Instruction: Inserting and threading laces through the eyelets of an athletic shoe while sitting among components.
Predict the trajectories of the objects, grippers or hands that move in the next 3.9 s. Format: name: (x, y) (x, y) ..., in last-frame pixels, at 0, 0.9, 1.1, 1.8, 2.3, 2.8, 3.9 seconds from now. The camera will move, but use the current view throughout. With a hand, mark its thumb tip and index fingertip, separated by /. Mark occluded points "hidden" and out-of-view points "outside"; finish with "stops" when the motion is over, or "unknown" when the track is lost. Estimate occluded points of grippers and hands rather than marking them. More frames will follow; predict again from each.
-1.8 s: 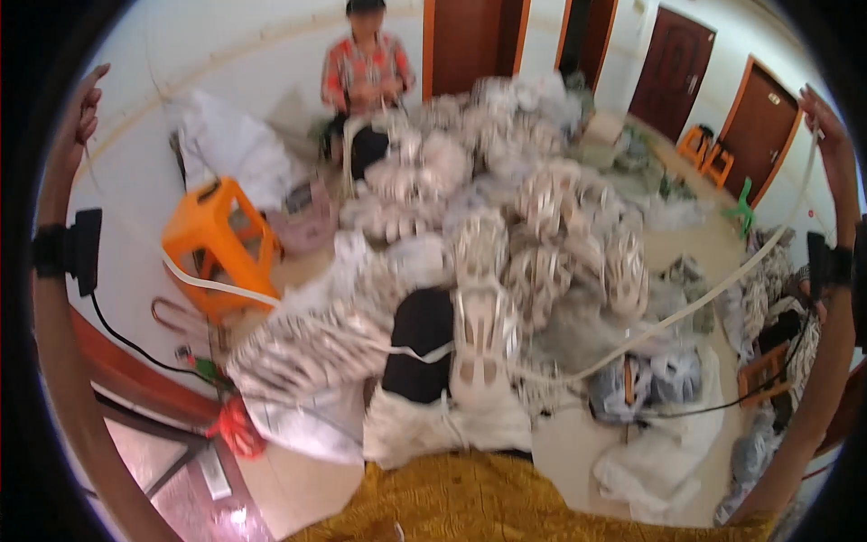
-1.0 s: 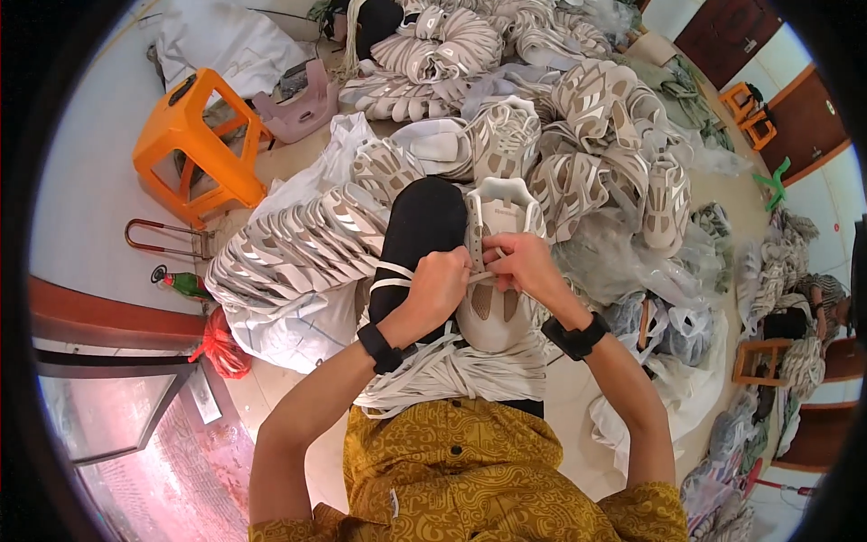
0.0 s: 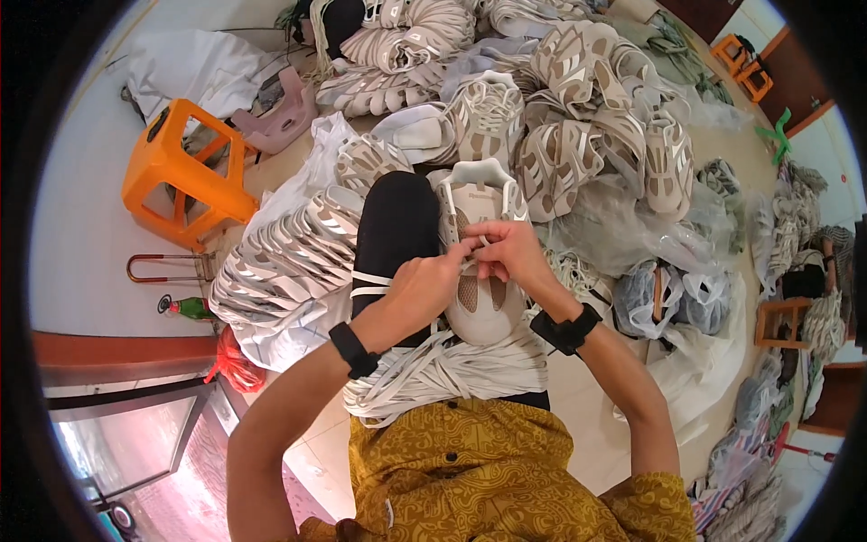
flat cream shoelace: (474, 267) (458, 271) (459, 270) (485, 272) (491, 278) (495, 281) (486, 276)
left hand: (455, 272)/(464, 245) (443, 280)/(433, 266) (444, 279)/(432, 268) (480, 245)/(477, 247) (490, 259)/(480, 262) (499, 259)/(489, 260) (493, 257)/(483, 270)
right hand: (479, 254)/(466, 234) (459, 263)/(447, 257) (456, 265)/(446, 258) (510, 275)/(503, 261) (510, 284)/(511, 287) (507, 272)/(513, 279) (509, 272)/(524, 265)

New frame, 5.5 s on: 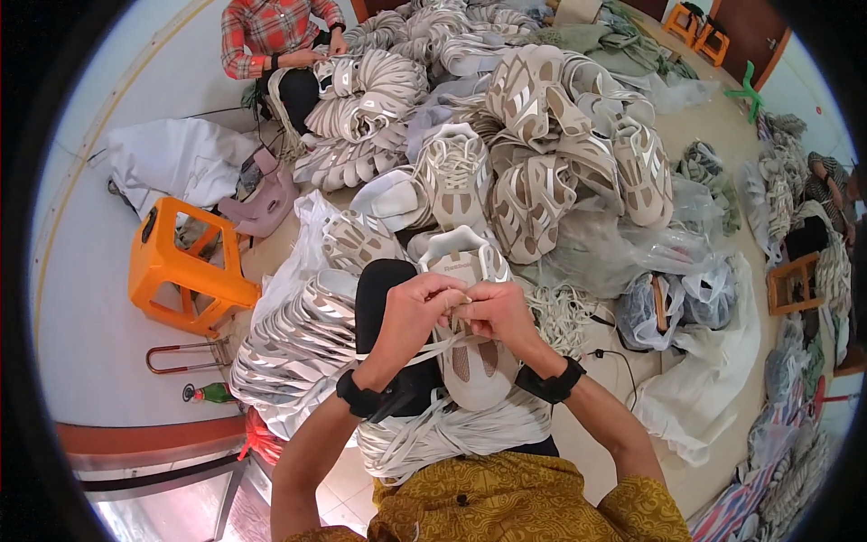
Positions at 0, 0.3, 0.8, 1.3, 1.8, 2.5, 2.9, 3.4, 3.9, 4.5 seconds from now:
left hand: (458, 296)/(461, 292) (455, 294)/(456, 293) outside unknown
right hand: (458, 312)/(461, 314) (457, 319)/(457, 316) (448, 324)/(429, 298) (480, 210)/(466, 227) outside/(521, 3) outside/(551, 24) (548, 15)/(581, 48) (538, 36)/(561, 67) (528, 34)/(568, 66) (523, 38)/(571, 72)

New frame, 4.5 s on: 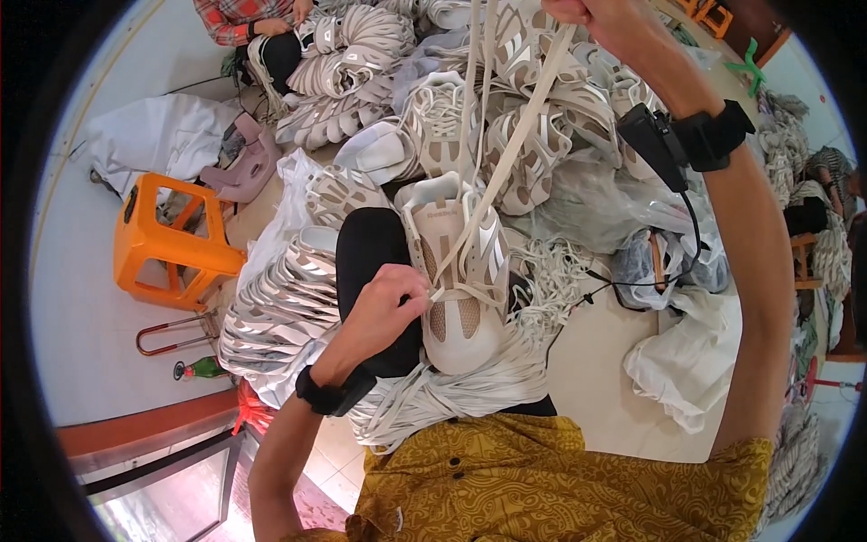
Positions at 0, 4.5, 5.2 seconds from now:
left hand: (424, 303)/(419, 300) (345, 261)/(353, 245) (386, 247)/(391, 246)
right hand: outside (509, 222)/(508, 227) (451, 271)/(449, 274)

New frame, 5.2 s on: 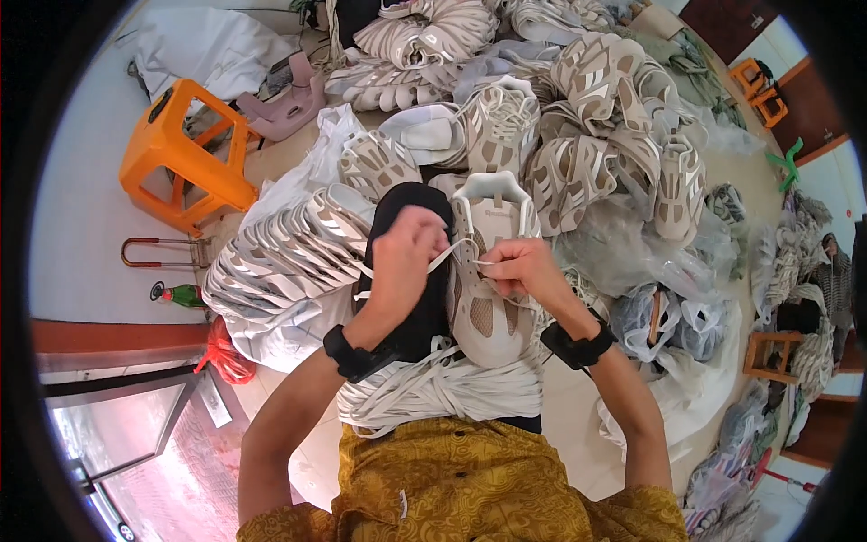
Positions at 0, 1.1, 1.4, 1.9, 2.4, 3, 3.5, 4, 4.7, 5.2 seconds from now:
flat cream shoelace: (485, 279) (481, 283) (482, 289) (478, 287) (484, 291) (484, 289) (485, 293) (486, 295) (510, 279) (504, 266)
left hand: (434, 228)/(438, 228) (458, 281)/(464, 269) (451, 276)/(451, 266) (452, 274)/(444, 287) (461, 274)/(458, 273) (483, 248)/(472, 247) (493, 264)/(494, 269) (496, 272)/(498, 274) (388, 153)/(403, 171) (157, 142)/(171, 124)
right hand: (487, 270)/(484, 273) (487, 269)/(487, 277) (509, 278)/(506, 281) (494, 290)/(492, 285) (511, 288)/(511, 290) (513, 286)/(514, 288) (510, 281)/(519, 285) (510, 288)/(510, 277) (519, 275)/(520, 253) (702, 193)/(694, 187)

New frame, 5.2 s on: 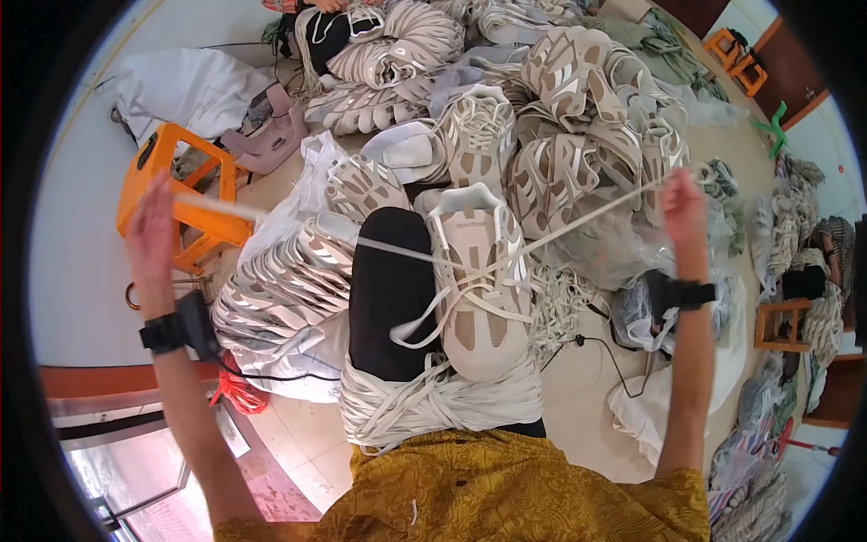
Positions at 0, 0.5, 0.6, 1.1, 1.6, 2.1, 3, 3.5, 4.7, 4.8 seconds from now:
left hand: (144, 198)/(155, 178) (216, 230)/(214, 220) (310, 253)/(319, 235) (450, 291)/(450, 279) (459, 290)/(457, 284) (456, 294)/(457, 285) (430, 284)/(425, 278) (451, 295)/(460, 284) (475, 292)/(469, 296) (458, 282)/(455, 280)
right hand: (683, 173)/(673, 168) (677, 200)/(675, 179) (597, 215)/(587, 194) (514, 299)/(508, 288) (491, 271)/(485, 265) (508, 262)/(498, 254) (528, 242)/(528, 241) (508, 241)/(495, 230) (489, 251)/(494, 260) (491, 247)/(496, 256)

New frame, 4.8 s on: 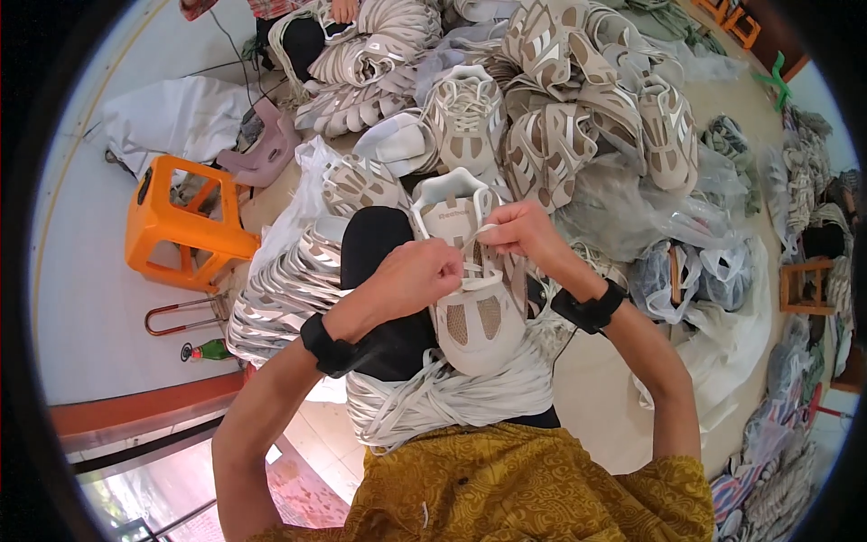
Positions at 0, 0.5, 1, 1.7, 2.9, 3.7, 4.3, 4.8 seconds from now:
beige and white sneaker upper: (470, 270) (476, 264) (475, 268) (454, 279) (475, 270) stops
flat cream shoelace: (477, 270) (474, 263) (467, 269) (433, 274) (460, 275) (463, 270) (442, 279) (486, 268)
left hand: (452, 274)/(449, 272) (443, 268)/(445, 263) (424, 273)/(422, 268) (313, 275)/(317, 271) (330, 280)/(324, 278) (215, 240)/(224, 226) (117, 313)/(117, 301) (96, 362)/(100, 359)
right hand: (483, 233)/(490, 242) (556, 180)/(565, 196) (506, 258)/(501, 243) (477, 267)/(469, 258) (497, 250)/(498, 250) (559, 198)/(548, 187) (786, 106)/(788, 107) (594, 269)/(586, 233)

